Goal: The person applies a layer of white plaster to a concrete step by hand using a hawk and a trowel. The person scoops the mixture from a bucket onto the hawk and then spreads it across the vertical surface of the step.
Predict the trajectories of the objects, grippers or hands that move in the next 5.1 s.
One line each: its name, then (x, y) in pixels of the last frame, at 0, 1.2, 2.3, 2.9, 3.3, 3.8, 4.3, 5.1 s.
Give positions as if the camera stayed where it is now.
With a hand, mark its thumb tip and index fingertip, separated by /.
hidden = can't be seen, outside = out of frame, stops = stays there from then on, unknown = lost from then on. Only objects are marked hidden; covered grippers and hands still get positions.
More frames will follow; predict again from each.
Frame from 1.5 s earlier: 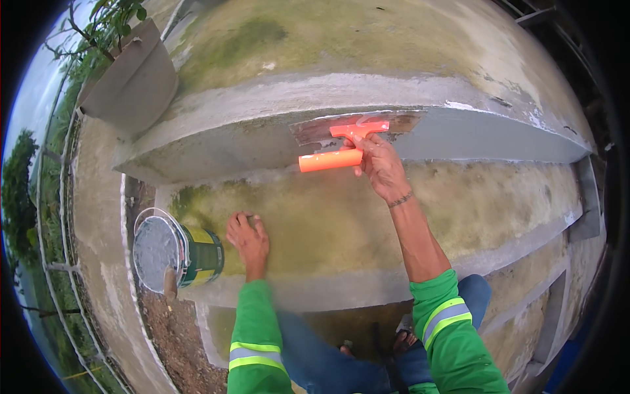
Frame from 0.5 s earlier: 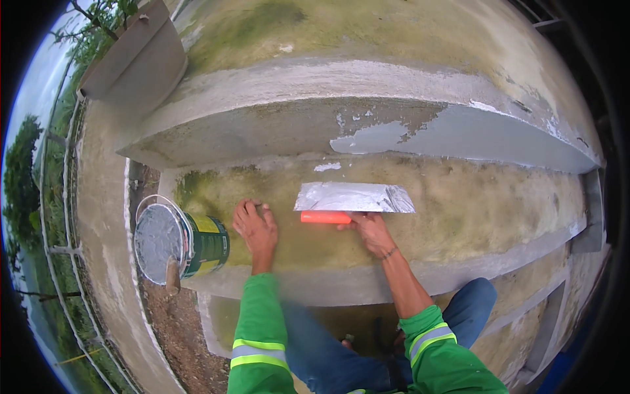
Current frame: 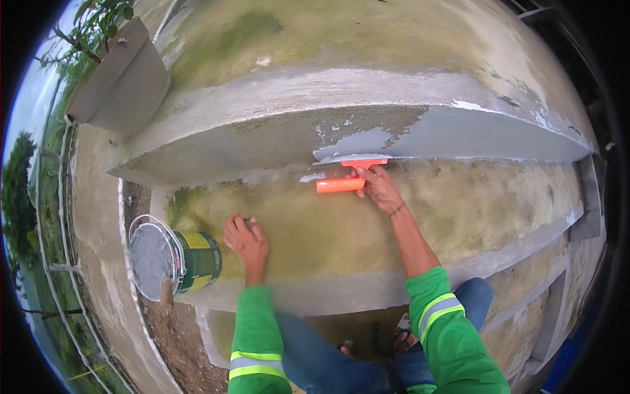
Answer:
plastering trowel with orange handle: (356, 167) (282, 192) (371, 160) (396, 151) (344, 177) (347, 149) (389, 159) (407, 161)
right hand: (361, 166)/(356, 170) (277, 198)/(276, 192) (375, 156)/(368, 159) (403, 147)/(390, 149) (341, 180)/(337, 181) (348, 154)/(342, 160) (393, 160)/(384, 155) (409, 159)/(403, 166)

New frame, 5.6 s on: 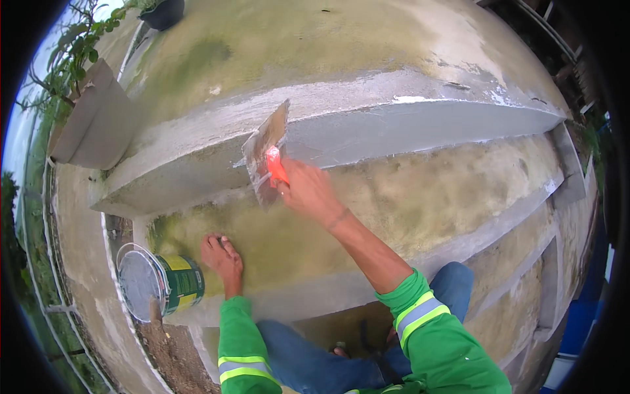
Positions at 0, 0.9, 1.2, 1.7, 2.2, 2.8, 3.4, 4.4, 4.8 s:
plastering trowel with orange handle: (270, 158) (359, 171) (363, 141) (371, 176) (357, 162) (391, 128) (314, 172) (320, 218) (284, 202)
right hand: (282, 182)/(288, 171) (355, 174)/(353, 169) (364, 141)/(359, 141) (374, 175)/(368, 168) (357, 162)/(350, 164) (400, 124)/(386, 124) (314, 174)/(310, 175) (324, 231)/(323, 218) (284, 203)/(276, 202)

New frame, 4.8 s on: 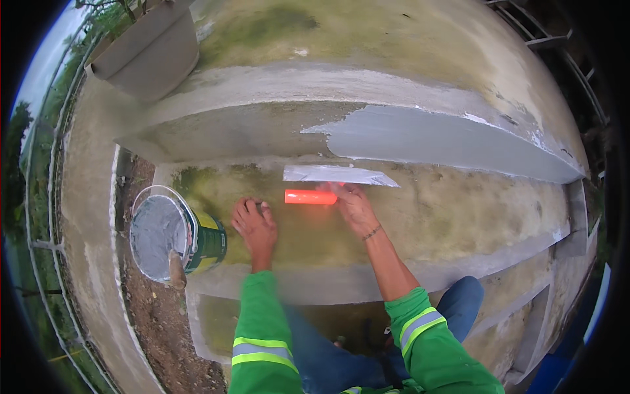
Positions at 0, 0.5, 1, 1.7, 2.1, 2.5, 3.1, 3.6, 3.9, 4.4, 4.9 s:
plastering trowel with orange handle: (335, 182) (328, 149) (341, 151) (272, 175) (337, 133) (315, 175) (321, 160) (333, 112) (355, 176) (351, 162) (382, 117)
right hand: (335, 184)/(325, 181) (326, 149)/(319, 151) (341, 145)/(330, 149) (270, 175)/(265, 177) (331, 133)/(326, 142) (313, 182)/(309, 176) (320, 158)/(314, 161) (332, 110)/(320, 110) (355, 178)/(349, 175) (350, 161)/(343, 165) (381, 113)/(364, 119)

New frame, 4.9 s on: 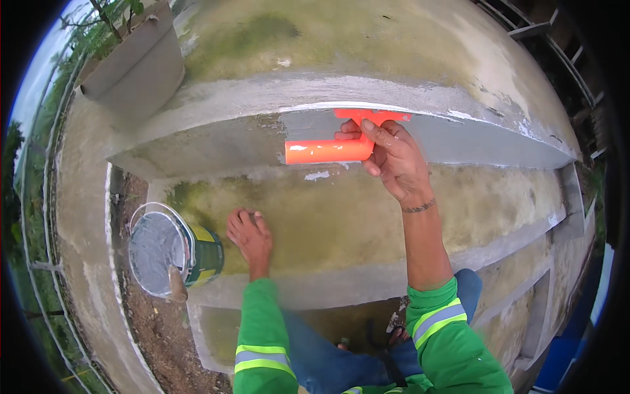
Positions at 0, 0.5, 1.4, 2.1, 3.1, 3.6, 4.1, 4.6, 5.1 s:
plastering trowel with orange handle: (364, 121) (320, 91) (348, 119) (382, 168) (318, 181) (324, 147) (356, 172) (348, 164) (367, 117)
right hand: (363, 117)/(348, 124) (319, 80)/(304, 94) (353, 116)/(337, 120) (392, 160)/(378, 160) (319, 182)/(313, 180) (325, 148)/(317, 149) (361, 171)/(352, 169) (348, 164)/(342, 168) (375, 115)/(362, 121)

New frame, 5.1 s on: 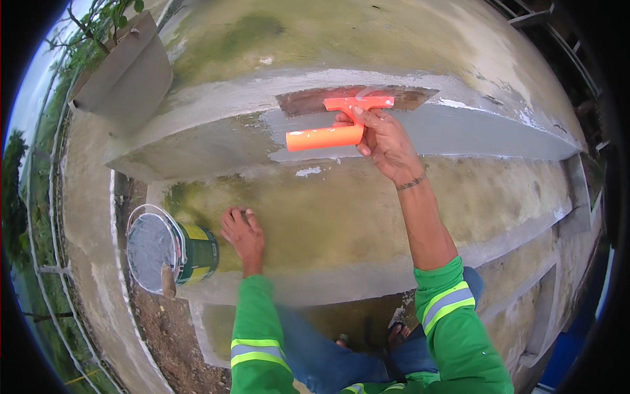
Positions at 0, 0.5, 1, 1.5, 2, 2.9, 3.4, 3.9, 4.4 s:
plastering trowel with orange handle: (354, 109) (383, 172) (378, 166) (416, 101) (416, 173) (447, 113) (445, 187) (435, 166) (443, 154)
right hand: (362, 107)/(351, 113) (385, 171)/(378, 170) (378, 162)/(370, 162) (422, 101)/(404, 106) (418, 173)/(410, 171) (456, 112)/(440, 117) (452, 181)/(442, 180) (437, 162)/(429, 162) (445, 151)/(437, 153)

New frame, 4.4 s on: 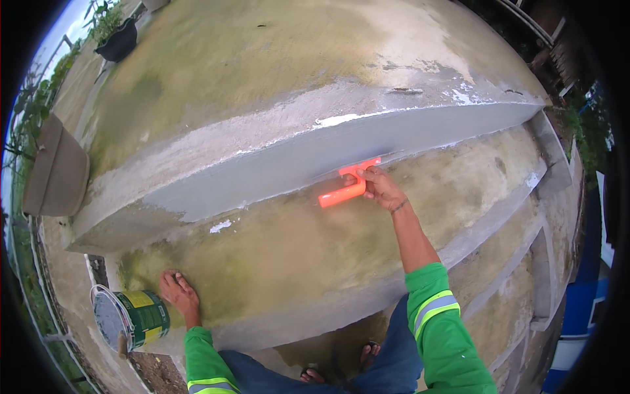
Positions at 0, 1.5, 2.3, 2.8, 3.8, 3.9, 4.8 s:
plastering trowel with orange handle: (357, 171) (366, 180) (402, 97) (334, 196) (337, 145) (320, 190) (275, 196)
right hand: (358, 167)/(351, 171) (370, 177)/(362, 178) (414, 98)/(396, 105) (335, 195)/(329, 194) (349, 145)/(334, 153) (330, 187)/(320, 185) (273, 196)/(273, 199)

